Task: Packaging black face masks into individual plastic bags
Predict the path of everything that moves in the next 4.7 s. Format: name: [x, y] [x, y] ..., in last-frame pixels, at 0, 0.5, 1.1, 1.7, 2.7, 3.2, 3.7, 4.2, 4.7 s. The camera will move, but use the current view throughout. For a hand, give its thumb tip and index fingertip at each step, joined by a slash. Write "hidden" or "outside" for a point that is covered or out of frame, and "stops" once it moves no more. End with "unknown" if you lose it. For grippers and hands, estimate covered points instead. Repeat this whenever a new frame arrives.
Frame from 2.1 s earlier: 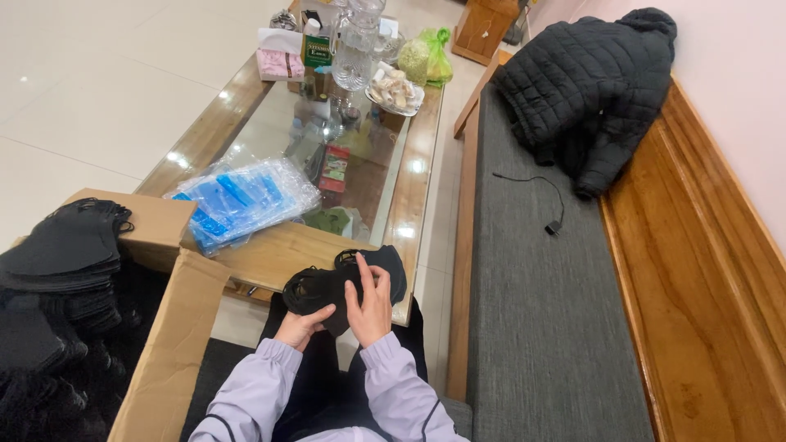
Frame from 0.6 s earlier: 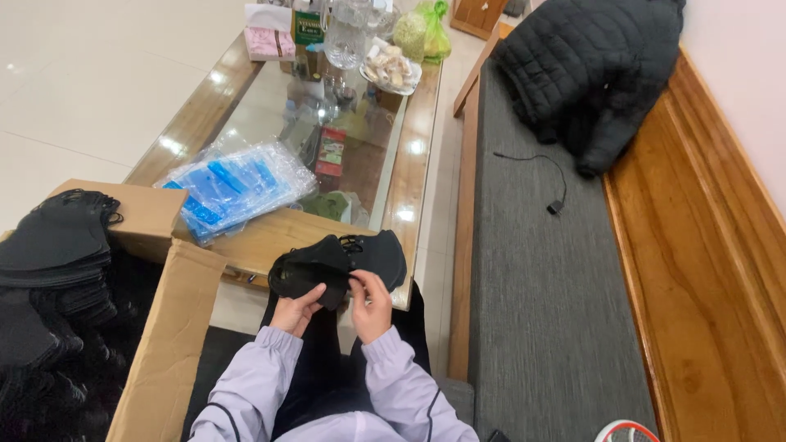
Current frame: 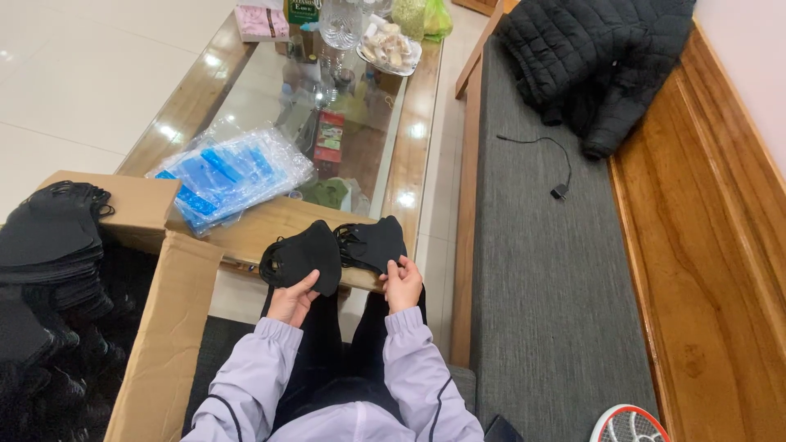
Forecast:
stack of black face masks: [306, 258] [309, 259] [313, 262] [319, 266] [314, 270] [305, 264] [307, 262] [303, 259] [310, 262]
black face mask: hidden hidden hidden hidden hidden [325, 251] [321, 252] [376, 245] [378, 245]
left hand: [318, 272]/[306, 254] [320, 274]/[308, 254] [322, 272]/[312, 255] [328, 279]/[315, 258] [335, 280]/[323, 258] [324, 272]/[311, 254] [319, 275]/[307, 255] [314, 269]/[299, 250] [319, 274]/[303, 250]
right hand: [389, 261]/[394, 258] [390, 264]/[408, 248] [387, 263]/[400, 247] [342, 272]/[356, 243] [336, 260]/[341, 259] [332, 276]/[334, 272] [355, 264]/[350, 258] [392, 260]/[396, 255] [392, 259]/[406, 252]

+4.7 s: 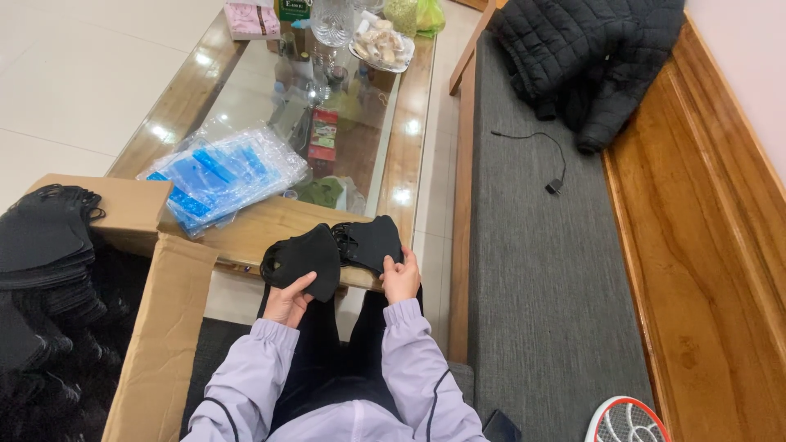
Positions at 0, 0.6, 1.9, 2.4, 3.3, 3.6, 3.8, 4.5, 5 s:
black face mask: hidden hidden hidden hidden [315, 252] [372, 240] stops
left hand: [314, 274]/[298, 250] [315, 273]/[300, 250] [334, 283]/[319, 261] [327, 278]/[312, 258] [319, 272]/[309, 256] stops
right hand: [388, 257]/[402, 250] [388, 258]/[408, 248] [337, 255]/[335, 234] [330, 268]/[333, 265] [348, 264]/[346, 259] [383, 256]/[384, 255] [384, 259]/[390, 255] [376, 254]/[400, 240] [379, 254]/[399, 241]

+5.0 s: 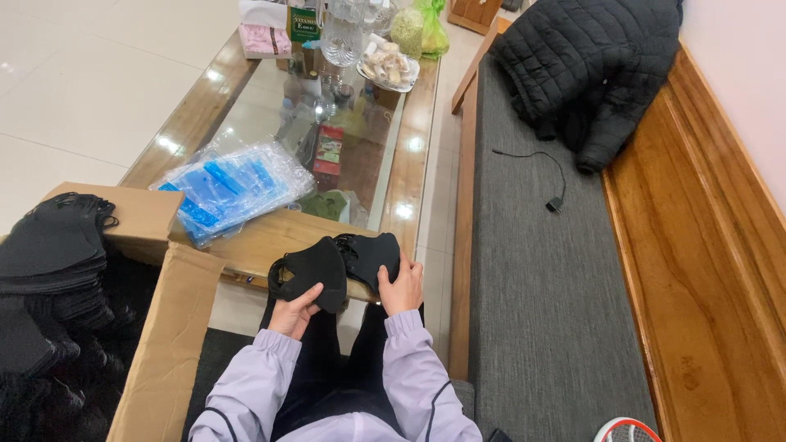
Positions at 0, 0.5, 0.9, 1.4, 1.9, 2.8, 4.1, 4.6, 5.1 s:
black face mask: hidden hidden hidden hidden [324, 273] [361, 252] [373, 258] stops
left hand: [322, 285]/[310, 267] [328, 286]/[314, 267] [330, 290]/[318, 271] [335, 294]/[325, 276] [332, 288]/[318, 270] [313, 282]/[303, 265] [317, 282]/[305, 263] [319, 283]/[304, 264] [330, 292]/[319, 272]
right hand: [381, 267]/[401, 255] [345, 273]/[363, 250] [336, 276]/[354, 242] [339, 267]/[336, 261] [339, 276]/[341, 268] [376, 269]/[376, 267] [389, 269]/[398, 261] [375, 268]/[377, 260] [341, 283]/[358, 251]

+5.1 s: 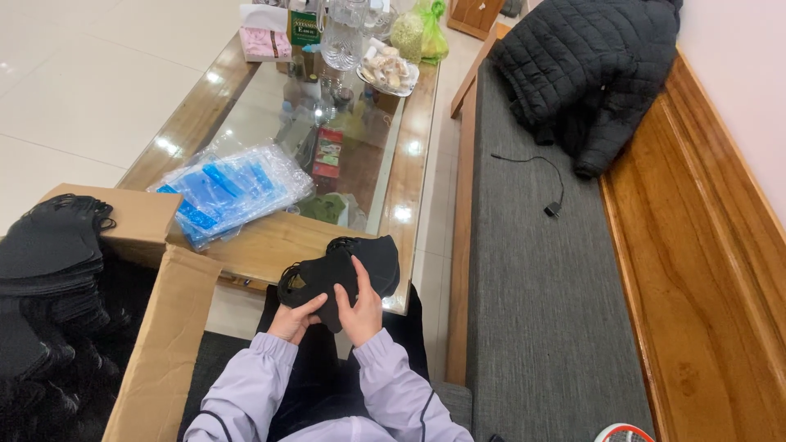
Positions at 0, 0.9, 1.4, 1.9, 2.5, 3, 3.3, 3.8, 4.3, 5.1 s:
stack of black face masks: [319, 285] [309, 285] [303, 279] [306, 283] [301, 273] [305, 275] [308, 276] [310, 279] [318, 283] [312, 289]
black face mask: hidden hidden [323, 268] [321, 270] [371, 262] [371, 262] [371, 262] [377, 262] stops
left hand: [328, 296]/[317, 276] [327, 292]/[318, 281] [322, 291]/[309, 272] [321, 291]/[308, 271] [309, 285]/[303, 272] [311, 291]/[303, 274] [314, 290]/[306, 274] [316, 288]/[305, 269] [324, 296]/[312, 273] [332, 300]/[326, 288]
right hand: [339, 286]/[356, 255] [334, 282]/[336, 277] [338, 289]/[337, 279] [346, 282]/[343, 276] [383, 279]/[390, 274] [384, 280]/[389, 267] [384, 279]/[389, 265] [386, 276]/[394, 262] [340, 291]/[354, 261] [338, 278]/[332, 265]

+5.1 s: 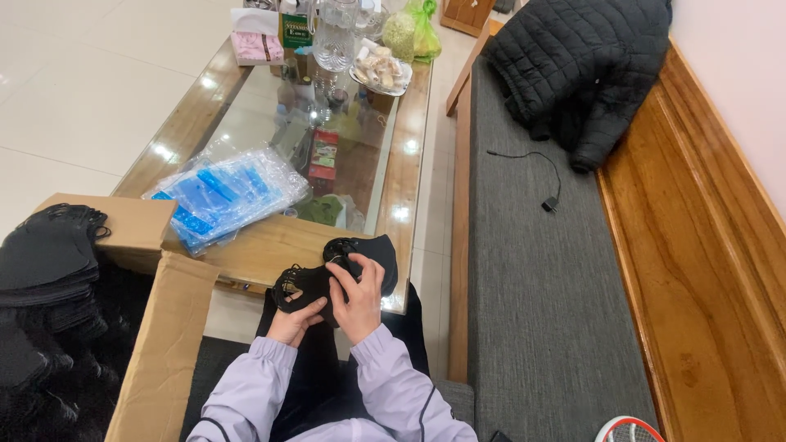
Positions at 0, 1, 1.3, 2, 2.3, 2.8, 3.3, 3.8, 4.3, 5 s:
stack of black face masks: [309, 290] [300, 282] [301, 277] [300, 274] [302, 275] [305, 277] [308, 278] [313, 282] [315, 291] [304, 287]
black face mask: hidden [321, 267] [321, 267] [368, 262] stops
left hand: [330, 300]/[324, 289] [323, 296]/[308, 275] [317, 290]/[307, 273] [310, 291]/[302, 277] [314, 292]/[303, 277] [315, 292]/[306, 277] [314, 290]/[307, 277] [320, 294]/[309, 276] [336, 302]/[330, 291] [327, 295]/[319, 283]
right hand: [335, 278]/[328, 265] [337, 289]/[336, 282] [351, 282]/[353, 274] [378, 279]/[388, 273] [380, 279]/[393, 267] [378, 278]/[389, 267] [380, 280]/[392, 266] [339, 292]/[349, 267] [338, 278]/[345, 248] [328, 287]/[330, 282]

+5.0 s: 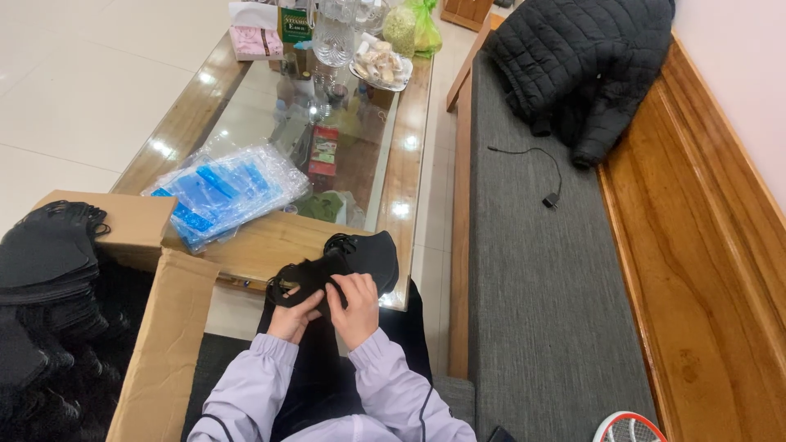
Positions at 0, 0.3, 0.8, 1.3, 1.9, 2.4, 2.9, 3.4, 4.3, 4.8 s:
black face mask: hidden [320, 264] [345, 255] [369, 257] [369, 259] stops
left hand: [327, 292]/[320, 280] [318, 288]/[308, 273] [310, 282]/[306, 280] [310, 282]/[302, 271] [310, 288]/[302, 271] [315, 289]/[305, 272] [324, 294]/[315, 278] [330, 295]/[321, 287] [316, 285]/[309, 281] [322, 290]/[309, 276]
right hand: [329, 284]/[330, 279] [330, 290]/[331, 283] [365, 274]/[364, 270] [381, 275]/[391, 268] [383, 278]/[392, 264] [388, 278]/[394, 263] [342, 288]/[350, 263] [336, 276]/[346, 247] [322, 295]/[327, 288] [337, 291]/[337, 282]

